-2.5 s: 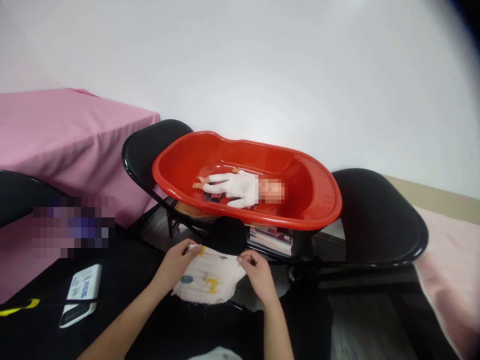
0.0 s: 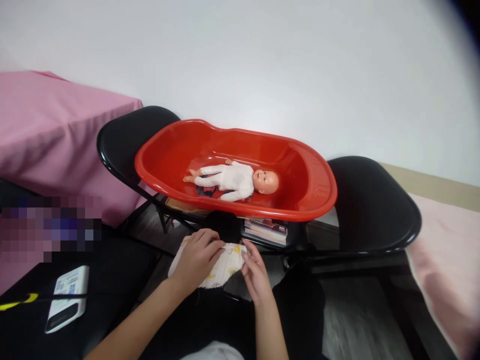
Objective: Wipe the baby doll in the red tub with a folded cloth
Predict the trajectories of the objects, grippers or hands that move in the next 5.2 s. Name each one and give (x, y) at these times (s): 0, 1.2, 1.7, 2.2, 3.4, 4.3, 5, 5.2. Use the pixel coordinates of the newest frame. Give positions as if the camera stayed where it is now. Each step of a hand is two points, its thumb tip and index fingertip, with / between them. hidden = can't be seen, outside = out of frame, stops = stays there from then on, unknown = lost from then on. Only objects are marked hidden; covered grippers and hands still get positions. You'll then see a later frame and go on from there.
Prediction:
white patterned cloth: (217, 265) (216, 259) (208, 259) (200, 258) (209, 259) (209, 256) (235, 259) (251, 263)
left hand: (222, 247)/(223, 247) (224, 243)/(221, 220) (205, 233)/(206, 222) unknown
right hand: (246, 254)/(244, 241) (251, 244)/(253, 235) (213, 253)/(215, 232) (207, 252)/(202, 236) (209, 257)/(214, 235) (239, 253)/(237, 245) (259, 262)/(246, 252) (271, 260)/(253, 250)

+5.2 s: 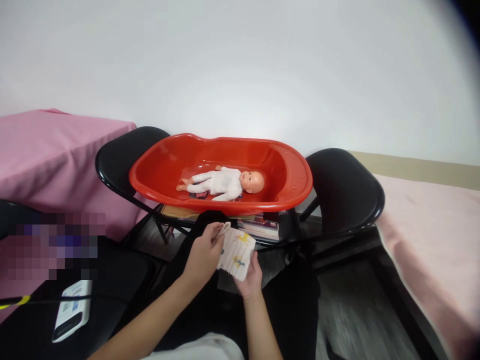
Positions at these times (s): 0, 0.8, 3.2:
white patterned cloth: (235, 253) (243, 255) (214, 261)
left hand: (223, 237)/(225, 228) (239, 247)/(247, 235) (208, 250)/(211, 247)
right hand: (255, 250)/(239, 243) (236, 255)/(237, 242) (220, 252)/(215, 251)

